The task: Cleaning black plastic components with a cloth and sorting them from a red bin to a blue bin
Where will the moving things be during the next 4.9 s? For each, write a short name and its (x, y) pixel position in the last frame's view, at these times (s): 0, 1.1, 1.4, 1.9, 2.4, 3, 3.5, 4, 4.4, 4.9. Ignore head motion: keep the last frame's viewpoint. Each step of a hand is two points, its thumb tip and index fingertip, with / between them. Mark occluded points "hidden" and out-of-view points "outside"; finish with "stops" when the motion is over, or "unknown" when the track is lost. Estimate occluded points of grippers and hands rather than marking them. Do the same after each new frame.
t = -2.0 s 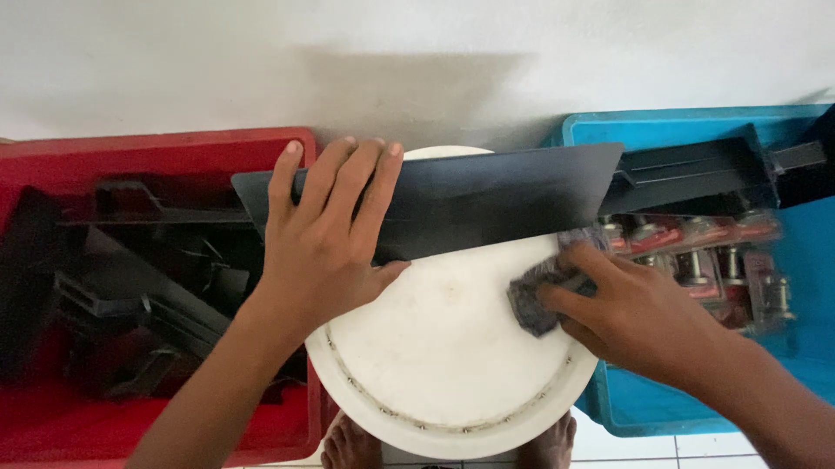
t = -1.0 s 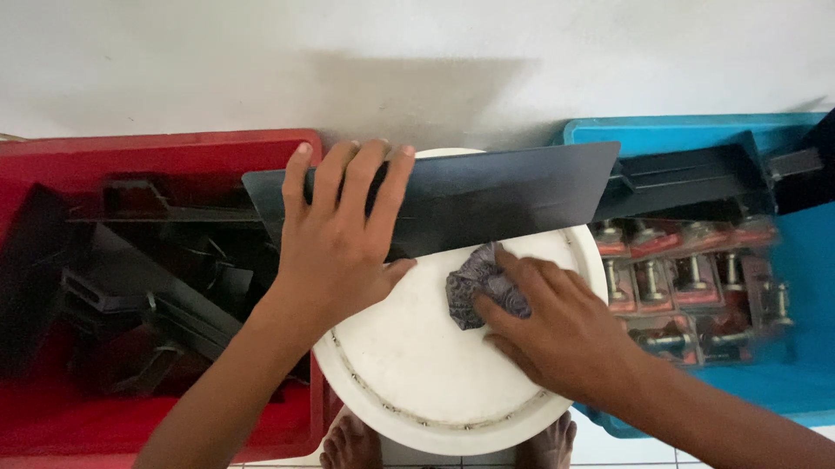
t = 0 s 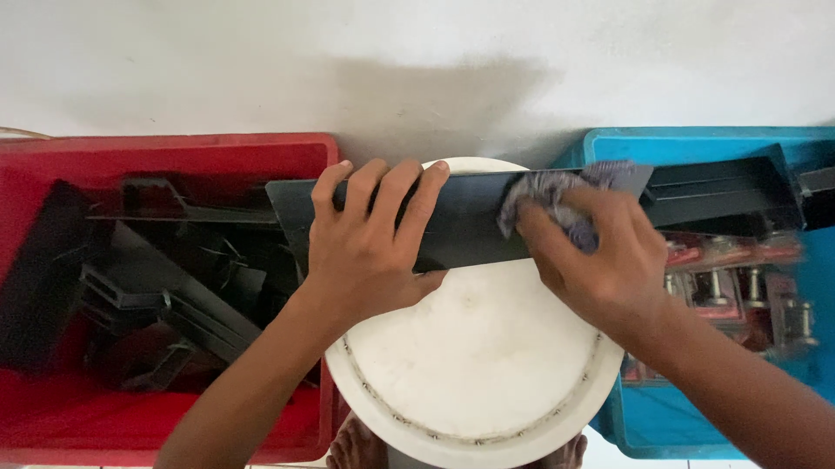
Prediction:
black plastic trowel: (459, 221) (463, 216) (460, 215) (471, 219) (470, 215) (464, 216) (458, 214) (461, 219) (456, 216) (437, 218)
patterned dark cloth: (558, 206) (525, 248) (497, 204) (634, 203) (507, 228) (494, 223) (501, 196) (527, 184) (483, 219) (483, 218)
left hand: (458, 243)/(437, 167) (472, 257)/(436, 165) (462, 247)/(440, 164) (462, 244)/(439, 169) (480, 270)/(440, 167) (465, 243)/(442, 167) (465, 244)/(440, 165) (470, 251)/(441, 167) (455, 249)/(440, 159) (366, 277)/(316, 172)
right hand: (536, 217)/(532, 208) (513, 279)/(492, 265) (453, 218)/(470, 209) (610, 209)/(602, 201) (484, 248)/(473, 235) (470, 236)/(481, 246) (471, 211)/(494, 209) (484, 207)/(498, 185) (462, 223)/(464, 226) (464, 232)/(452, 227)

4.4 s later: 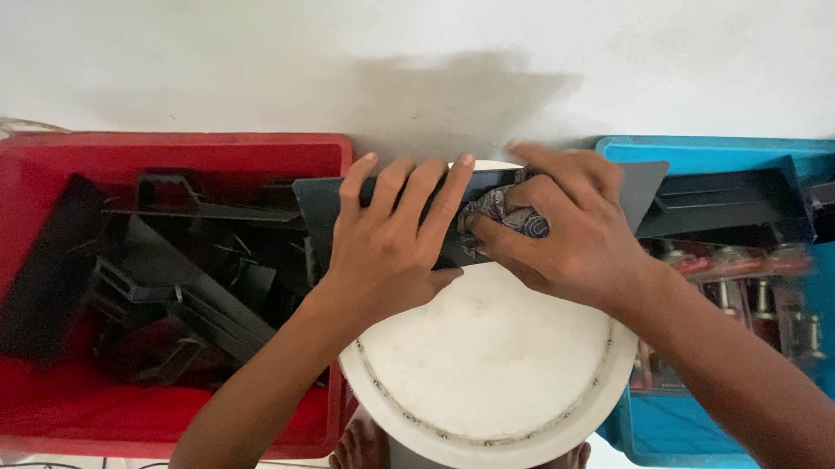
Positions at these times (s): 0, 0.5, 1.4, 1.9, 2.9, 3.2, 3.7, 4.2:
black plastic trowel: (476, 215) (461, 216) (456, 221) (460, 220) (463, 220) (462, 220) (466, 212) (471, 216)
patterned dark cloth: (502, 219) (502, 219) (451, 195) (461, 206) (381, 262) (429, 205) (425, 207) (429, 217)
left hand: (472, 249)/(463, 160) (384, 274)/(342, 169) (376, 285)/(355, 175) (380, 285)/(356, 175) (383, 282)/(351, 175) (387, 284)/(356, 174) (368, 243)/(369, 186) (383, 241)/(394, 221)
right hand: (481, 223)/(483, 226) (482, 231)/(472, 227) (420, 214)/(415, 194) (449, 224)/(435, 209) (360, 286)/(352, 272) (414, 218)/(403, 205) (412, 214)/(405, 207) (418, 225)/(408, 214)

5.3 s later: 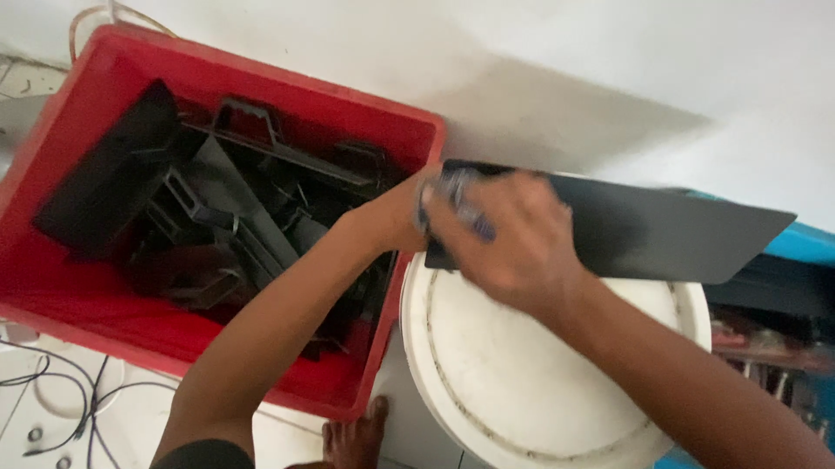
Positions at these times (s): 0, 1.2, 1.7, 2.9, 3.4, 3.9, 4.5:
black plastic trowel: (594, 228) (607, 229) (601, 223) (565, 222) (559, 223) (546, 220) (558, 218)
patterned dark cloth: (454, 205) (484, 198) (640, 212) (603, 241) (552, 242) (634, 210) (468, 183)
left hand: (501, 233)/(511, 209) (478, 245)/(486, 212) (487, 230)/(503, 212) (441, 234)/(463, 213) (441, 251)/(465, 228) (444, 241)/(469, 215) (427, 238)/(453, 207)
right hand: (447, 225)/(433, 209) (475, 206)/(466, 195) (632, 212)/(633, 194) (595, 260)/(583, 240) (557, 266)/(541, 252) (633, 198)/(617, 224) (483, 204)/(468, 180)

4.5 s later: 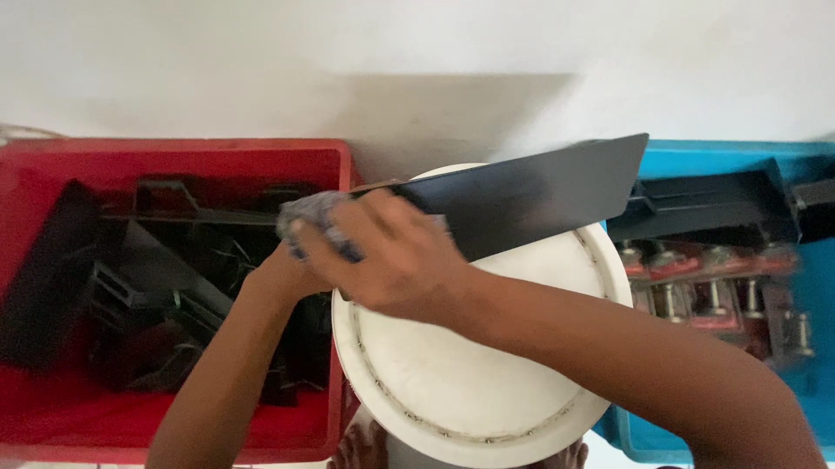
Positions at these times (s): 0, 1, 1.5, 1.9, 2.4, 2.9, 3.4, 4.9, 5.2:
black plastic trowel: (472, 212) (469, 228) (478, 243) (487, 256) (741, 267) (829, 218) (774, 196) (760, 200) (736, 207)
patterned dark cloth: (324, 224) (547, 331) stops
left hand: (354, 268)/(370, 232) (353, 256)/(383, 186) (338, 303)/(333, 191) (332, 296)/(344, 220) (570, 291)/(614, 235) (656, 242)/(678, 222) (630, 235)/(640, 190) (651, 211)/(656, 194) (564, 214)/(583, 175)
right hand: (322, 247)/(299, 230) (542, 298)/(526, 284) (584, 235)/(614, 161) (627, 207)/(640, 183) (833, 226)/outside outside outside (751, 234)/(766, 200) (739, 214)/(767, 175)

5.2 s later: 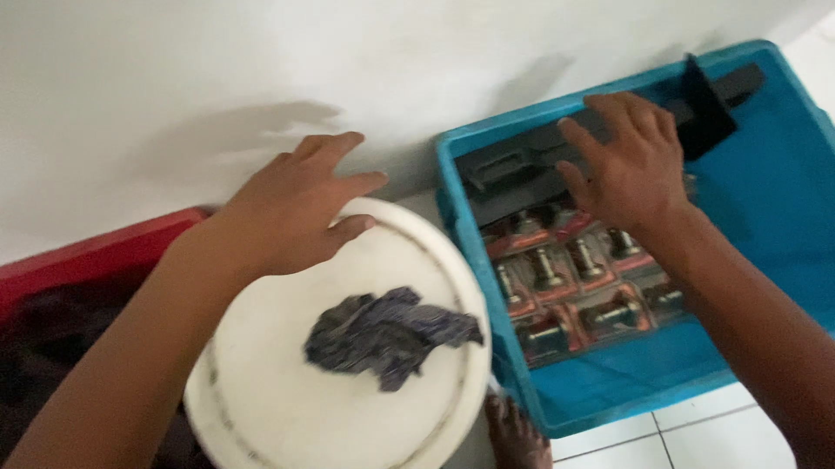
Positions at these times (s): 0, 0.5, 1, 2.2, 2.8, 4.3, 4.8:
patterned dark cloth: (388, 335) (388, 335) (388, 335) hidden hidden (372, 349) (369, 302)
black plastic trowel: (132, 411) (132, 411) (132, 411) (97, 401) outside (292, 292) (292, 293)
left hand: (367, 224)/(381, 179) (50, 404)/(51, 331) outside (56, 421)/(57, 391) outside (254, 320)/(238, 279) (304, 356)/(235, 279)
right hand: (563, 165)/(565, 123) (360, 222)/(327, 174) (61, 408)/outside (92, 422)/(82, 387) outside (400, 369)/(365, 355) (393, 330)/(354, 309)

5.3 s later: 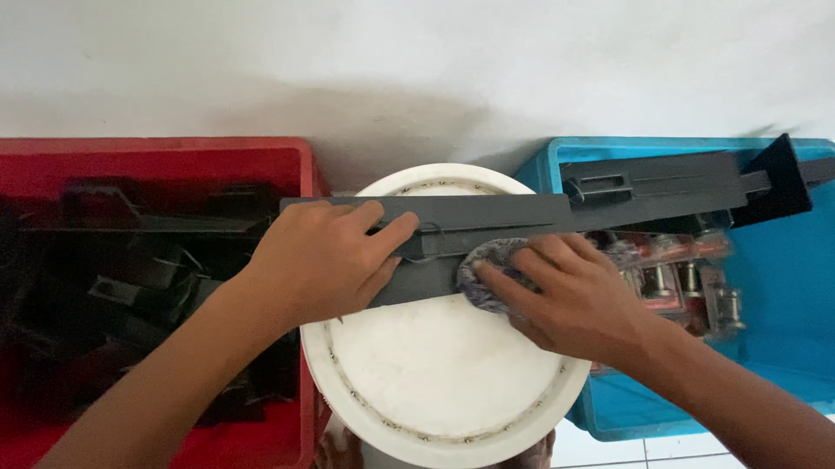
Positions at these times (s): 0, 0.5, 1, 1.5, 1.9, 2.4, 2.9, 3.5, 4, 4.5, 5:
patterned dark cloth: (498, 274) (501, 277) (475, 278) (461, 280) (446, 279) (539, 273) (528, 270) (460, 248) (452, 250) (533, 253) (502, 256)
left hand: (397, 255)/(405, 220) (408, 260)/(404, 228) (407, 258)/(401, 228) (408, 253)/(389, 225) (409, 253)/(386, 231) (411, 253)/(391, 227) (407, 252)/(395, 223) (409, 257)/(393, 234) (410, 257)/(386, 236) (410, 254)/(395, 226) (410, 255)/(396, 224)
right hand: (507, 313)/(481, 272) (520, 302)/(498, 268) (477, 300)/(453, 280) (461, 300)/(448, 282) (438, 301)/(429, 282) (542, 294)/(524, 264) (537, 302)/(510, 263) (458, 270)/(437, 250) (450, 268)/(429, 249) (547, 296)/(509, 252) (508, 276)/(483, 251)

